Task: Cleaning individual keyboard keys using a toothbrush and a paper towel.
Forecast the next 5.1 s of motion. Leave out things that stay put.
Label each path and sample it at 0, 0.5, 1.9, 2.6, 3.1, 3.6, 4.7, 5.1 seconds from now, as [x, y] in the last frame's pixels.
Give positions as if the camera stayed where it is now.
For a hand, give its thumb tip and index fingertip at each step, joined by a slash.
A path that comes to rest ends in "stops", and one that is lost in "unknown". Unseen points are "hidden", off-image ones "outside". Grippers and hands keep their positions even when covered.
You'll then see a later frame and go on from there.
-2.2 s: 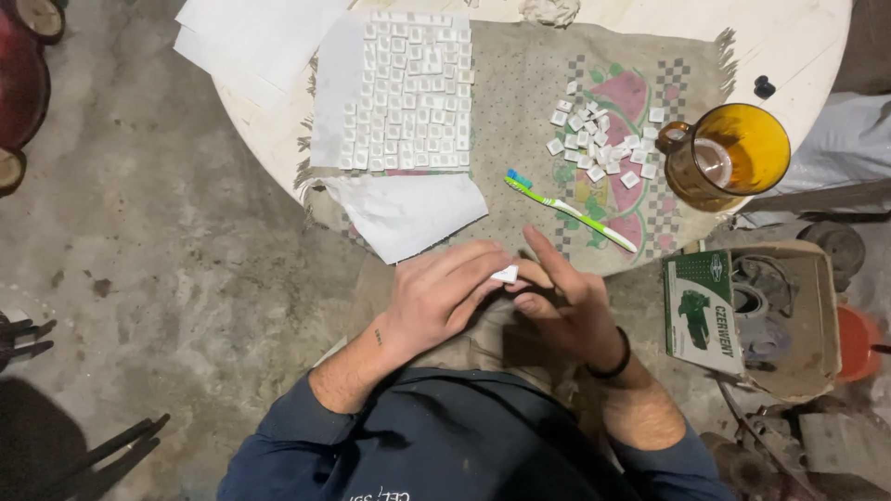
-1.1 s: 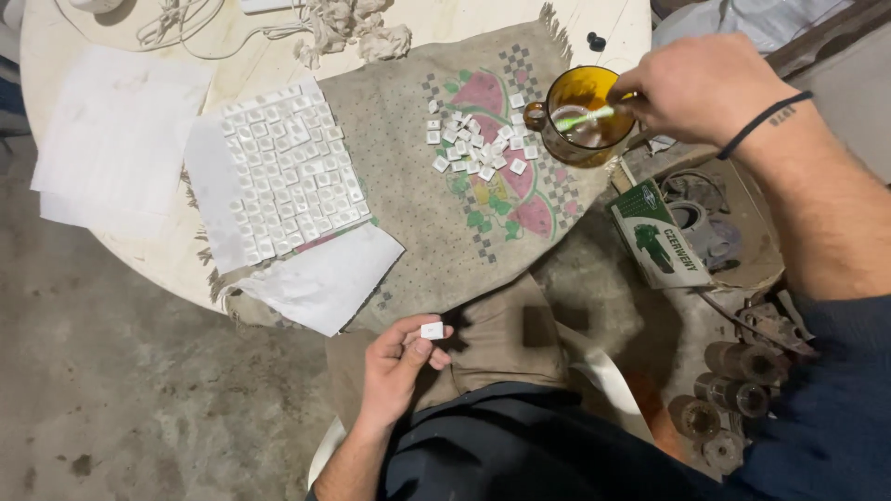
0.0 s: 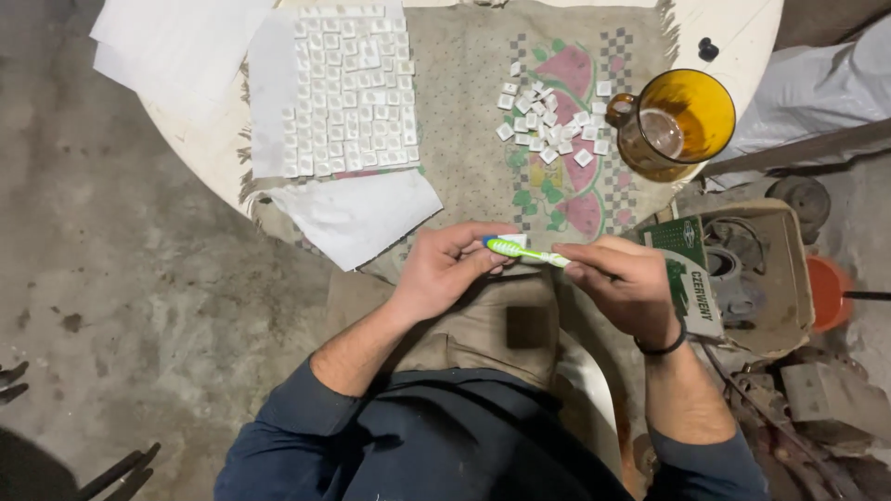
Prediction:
green and white toothbrush: [536, 255] [553, 241] [509, 280] [719, 351] hidden hidden [590, 201] [529, 195]
white keycap: [512, 241] [503, 235] [486, 252] [304, 350] [287, 409] hidden [494, 197] [499, 164]
left hand: [498, 256]/[511, 233] [495, 247]/[505, 227] [468, 265]/[472, 245] [302, 365]/[301, 351] [273, 416]/[277, 408] [305, 359]/[304, 344] [485, 212]/[479, 207] [496, 189]/[482, 184]
right hand: [569, 269]/[563, 249] [588, 255]/[583, 237] [541, 293]/[541, 272] [670, 360]/[666, 340] unknown

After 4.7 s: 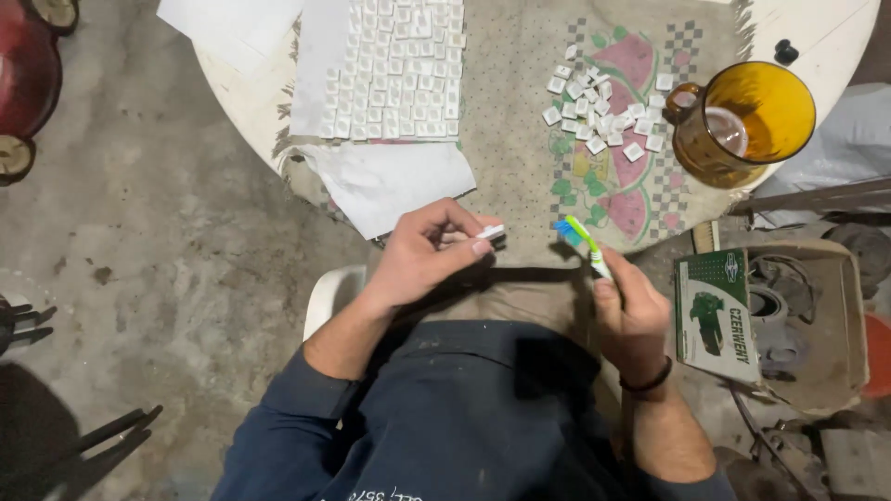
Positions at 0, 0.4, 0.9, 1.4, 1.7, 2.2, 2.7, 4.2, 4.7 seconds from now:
green and white toothbrush: [592, 249] [526, 235] [533, 221] [518, 245] [524, 240] [523, 238] [533, 230] [537, 225] [548, 228]
white keycap: [490, 232] [499, 200] [493, 209] [496, 201] [491, 191] [498, 192] [507, 183] [491, 209] [492, 212]
left hand: [479, 247]/[474, 240] [493, 224]/[480, 218] [491, 222]/[492, 189] [487, 224]/[491, 182] [485, 215]/[488, 181] [486, 210]/[491, 187] [488, 199]/[500, 175] [494, 221]/[493, 201] [492, 218]/[502, 196]
right hand: [608, 279]/[612, 252] [539, 277]/[541, 241] [543, 264]/[546, 236] [540, 269]/[541, 250] [535, 273]/[541, 245] [536, 267]/[544, 241] [549, 257]/[556, 234] [554, 262]/[558, 231] [561, 263]/[568, 237]

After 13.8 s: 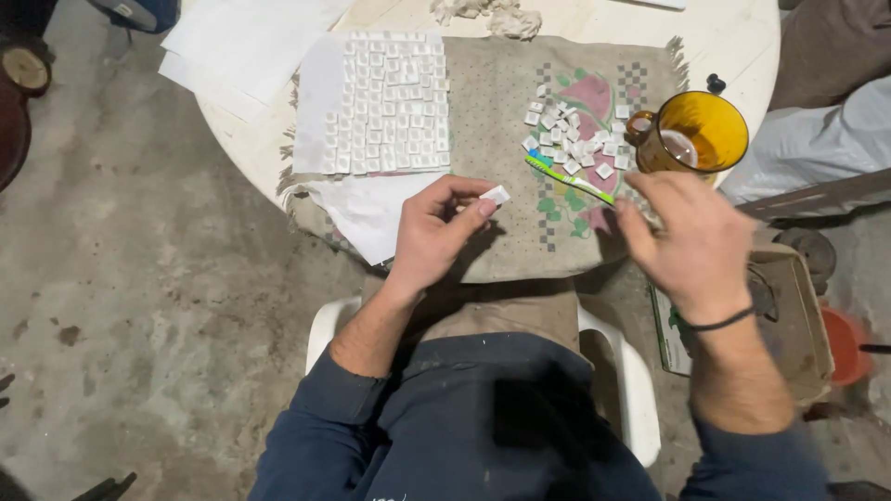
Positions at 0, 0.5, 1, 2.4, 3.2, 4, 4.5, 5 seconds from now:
green and white toothbrush: [574, 181] [577, 214] [545, 228] [560, 213] stops
white keycap: [494, 196] [497, 202] [482, 190] [346, 254] [456, 258] [484, 255] [503, 253] [511, 255]
white paper towel: [369, 212] [369, 212] [369, 212] [403, 230] [514, 248] [472, 259] [476, 274] [498, 290]
left hand: [489, 204]/[491, 190] [491, 209]/[493, 197] [474, 200]/[474, 188] [342, 264]/[341, 252] [447, 268]/[452, 253] [470, 245]/[468, 215] [460, 244]/[461, 231] [475, 273]/[495, 251]
right hand: [626, 201]/[638, 174] [604, 223]/[609, 212] [561, 254]/[551, 236] [447, 206]/[444, 192] [530, 247]/[516, 221] [491, 257]/[495, 234] [500, 265]/[520, 244] [506, 251]/[522, 232]

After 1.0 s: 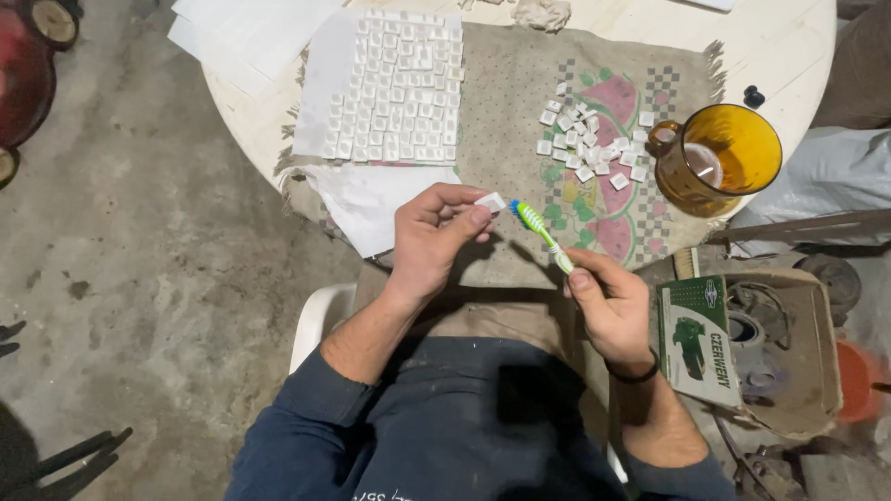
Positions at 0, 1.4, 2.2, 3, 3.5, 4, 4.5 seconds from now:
green and white toothbrush: [551, 245] [567, 233] stops
white keycap: [490, 203] [349, 258] [459, 271] [488, 270] [507, 269] [514, 273] hidden
white paper towel: [370, 203] [407, 240] [519, 265] [475, 276] [478, 290] [499, 309] [483, 307]
left hand: [481, 213]/[482, 201] [344, 268]/[344, 256] [450, 280]/[455, 266] [474, 259]/[474, 229] [464, 258]/[465, 244] [478, 288]/[499, 267] [476, 269]/[485, 251]
right hand: [567, 273]/[558, 253] [453, 218]/[451, 204] [535, 264]/[523, 236] [494, 273]/[500, 250] [503, 281]/[525, 262] [510, 269]/[528, 251] [504, 272]/[512, 247]

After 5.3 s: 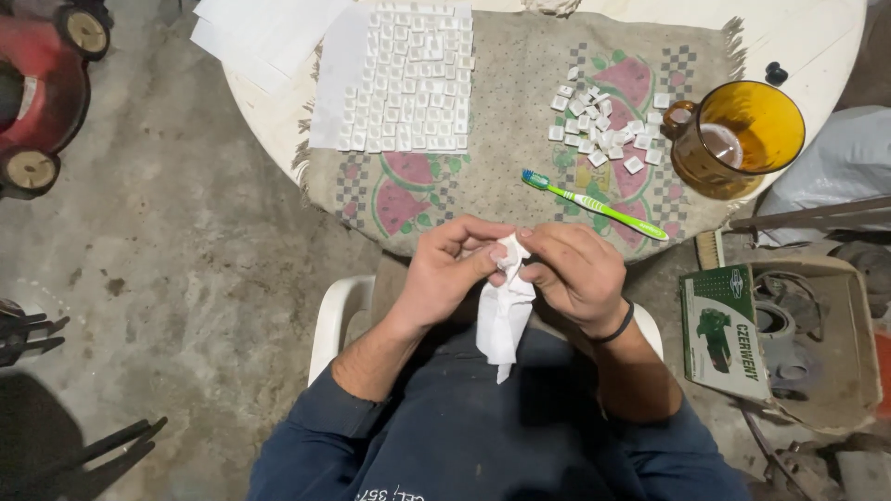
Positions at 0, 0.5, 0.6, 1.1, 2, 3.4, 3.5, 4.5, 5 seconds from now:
white paper towel: [507, 302] [518, 279] [517, 280] [514, 288] [519, 282] [522, 266] [520, 266] [526, 275] [525, 282]
left hand: [500, 251]/[509, 233] [505, 257]/[509, 234] [507, 256]/[511, 234] [504, 255]/[507, 236] [474, 258]/[484, 231] [517, 227]/[514, 218] [515, 226]/[516, 217] [529, 229]/[533, 216] [529, 236]/[543, 223]
right hand: [517, 263]/[528, 235] [533, 253]/[535, 232] [529, 252]/[534, 235] [526, 248]/[529, 231] [547, 246]/[540, 236] [568, 251]/[556, 232] [570, 252]/[556, 231] [569, 260]/[556, 247] [566, 250]/[554, 233]

